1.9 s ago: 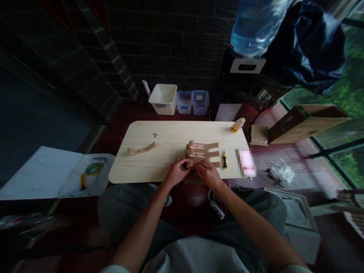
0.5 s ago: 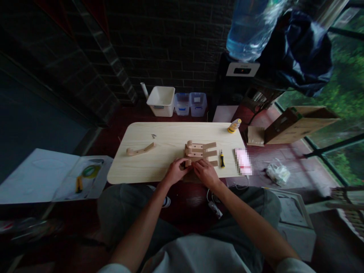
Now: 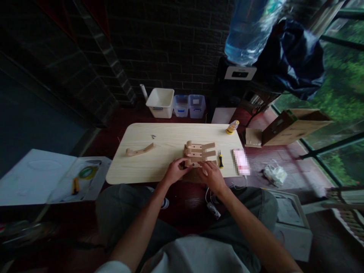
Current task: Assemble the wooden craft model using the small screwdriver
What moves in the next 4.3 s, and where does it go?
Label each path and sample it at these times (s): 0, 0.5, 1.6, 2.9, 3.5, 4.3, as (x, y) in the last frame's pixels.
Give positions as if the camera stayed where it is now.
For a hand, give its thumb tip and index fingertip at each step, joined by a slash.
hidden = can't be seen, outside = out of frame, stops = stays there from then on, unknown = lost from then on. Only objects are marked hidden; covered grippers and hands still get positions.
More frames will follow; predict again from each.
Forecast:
small yellow and black screwdriver: (221, 159) (221, 159) (230, 151) (210, 159) (204, 157) (197, 156)
right hand: (200, 169)/(196, 163) (228, 166)/(227, 164) (234, 158)/(234, 156) (208, 162)/(206, 159) (203, 160)/(201, 159) (197, 160)/(195, 156)

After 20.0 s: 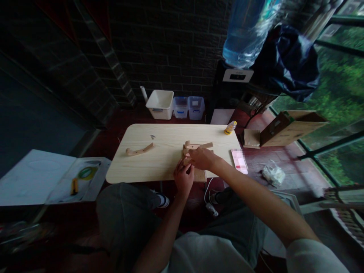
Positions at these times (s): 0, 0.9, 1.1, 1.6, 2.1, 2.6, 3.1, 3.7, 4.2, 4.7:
right hand: (192, 160)/(191, 155) (193, 159)/(192, 154) (192, 161)/(189, 154) (189, 160)/(188, 156) (188, 163)/(186, 157) (188, 161)/(185, 163) (189, 163)/(184, 161) (193, 165)/(186, 157) (192, 164)/(187, 155) (193, 164)/(186, 154)

